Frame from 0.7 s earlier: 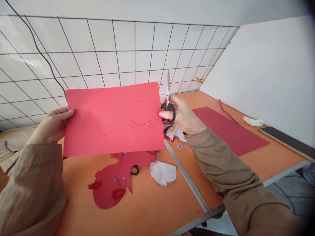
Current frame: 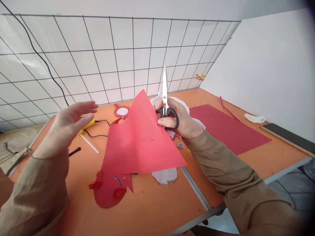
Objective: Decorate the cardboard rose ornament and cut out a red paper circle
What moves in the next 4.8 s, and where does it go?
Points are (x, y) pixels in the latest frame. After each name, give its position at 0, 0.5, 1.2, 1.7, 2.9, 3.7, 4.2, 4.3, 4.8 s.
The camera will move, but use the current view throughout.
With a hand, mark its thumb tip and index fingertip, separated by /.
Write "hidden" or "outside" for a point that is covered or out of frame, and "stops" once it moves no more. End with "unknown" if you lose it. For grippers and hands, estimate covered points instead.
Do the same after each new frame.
red paper sheet with drawn circles: (138, 143) (154, 176) (118, 119) (119, 130) (135, 123) (131, 125) (119, 110) (124, 113) (130, 126)
black-handled scissors: (165, 105) (169, 108) (190, 83) (184, 92) (176, 96) (206, 93) (206, 103) (175, 106) (144, 123)
left hand: (96, 113)/(95, 104) (127, 130)/(135, 114) (87, 106)/(85, 101) (95, 110)/(97, 107) (99, 115)/(103, 110) (104, 119)/(104, 119) (103, 118)/(98, 117) (110, 123)/(105, 122) (122, 133)/(121, 129)
right hand: (155, 121)/(159, 112) (167, 128)/(163, 116) (172, 95)/(180, 90) (167, 102)/(173, 97) (161, 108)/(163, 89) (173, 105)/(178, 88) (184, 125)/(161, 107) (173, 123)/(160, 107) (149, 122)/(140, 132)

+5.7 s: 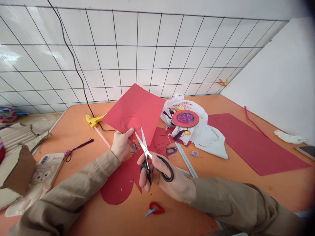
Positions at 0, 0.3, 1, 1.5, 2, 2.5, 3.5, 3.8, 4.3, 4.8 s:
red paper sheet with drawn circles: (137, 111) (131, 114) (136, 120) (134, 118) (156, 130) (159, 139) (126, 100) (125, 100) (134, 110) (134, 110)
black-handled scissors: (148, 156) (146, 160) (150, 152) (169, 124) (192, 104) (194, 102) (168, 125) (166, 129) (170, 129) (170, 128)
left hand: (137, 127)/(131, 125) (134, 124)/(129, 122) (130, 128)/(132, 127) (125, 120)/(126, 118) (140, 146)/(137, 131) (137, 128)/(140, 130) (111, 107)/(113, 95) (112, 108)/(113, 95) (121, 114)/(123, 103) (122, 114)/(127, 105)
right hand: (153, 154)/(141, 164) (148, 154)/(140, 166) (149, 147)/(144, 157) (166, 123)/(162, 128) (180, 112)/(182, 111) (185, 111)/(186, 109) (170, 130)/(155, 127) (167, 132)/(152, 131) (169, 132)/(156, 137) (171, 131)/(161, 139)

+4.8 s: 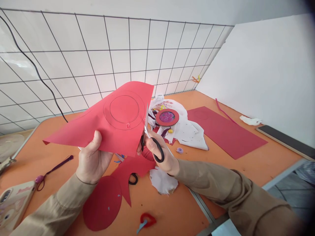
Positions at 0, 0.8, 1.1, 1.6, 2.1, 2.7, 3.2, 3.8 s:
red paper sheet with drawn circles: (111, 119) (112, 120) (113, 120) (115, 120) (119, 122) (121, 123) stops
left hand: (97, 126)/(102, 115) (100, 127)/(105, 115) (101, 127)/(105, 115) (100, 128)/(107, 116) (106, 133)/(111, 120) (110, 136)/(115, 123) stops

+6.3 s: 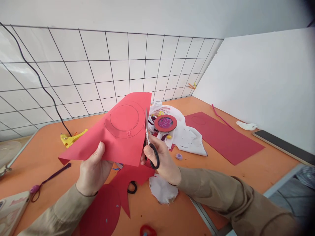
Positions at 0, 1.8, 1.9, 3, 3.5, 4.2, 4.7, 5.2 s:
left hand: (104, 137)/(105, 124) (104, 140)/(106, 132) (105, 140)/(106, 132) (106, 143)/(109, 130) (105, 141)/(109, 129) (104, 140)/(106, 128) (98, 138)/(98, 127) (97, 137)/(95, 128)

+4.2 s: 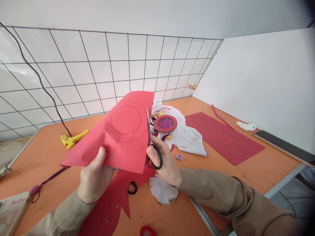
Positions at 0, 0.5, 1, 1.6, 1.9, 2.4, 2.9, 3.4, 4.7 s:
left hand: (104, 141)/(106, 128) (98, 139)/(98, 128) (97, 138)/(95, 128) (98, 136)/(98, 129) (98, 138)/(97, 129) (99, 138)/(95, 126) (100, 139)/(97, 129) (100, 139)/(96, 128) (101, 140)/(100, 129)

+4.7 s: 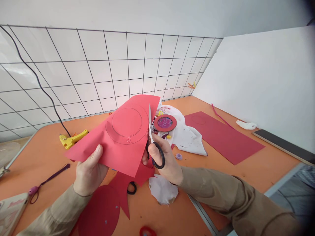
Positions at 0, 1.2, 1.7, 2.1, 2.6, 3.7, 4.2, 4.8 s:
red paper sheet with drawn circles: (119, 132) (114, 133) stops
black-handled scissors: (151, 137) (149, 138) (148, 138) (148, 138) (148, 138) (147, 141) stops
left hand: (100, 140)/(99, 129) (95, 136)/(96, 129) (93, 136)/(93, 127) (92, 135)/(91, 128) (91, 135)/(91, 129) (89, 132)/(90, 121) (91, 134)/(90, 120) (92, 135)/(92, 125)

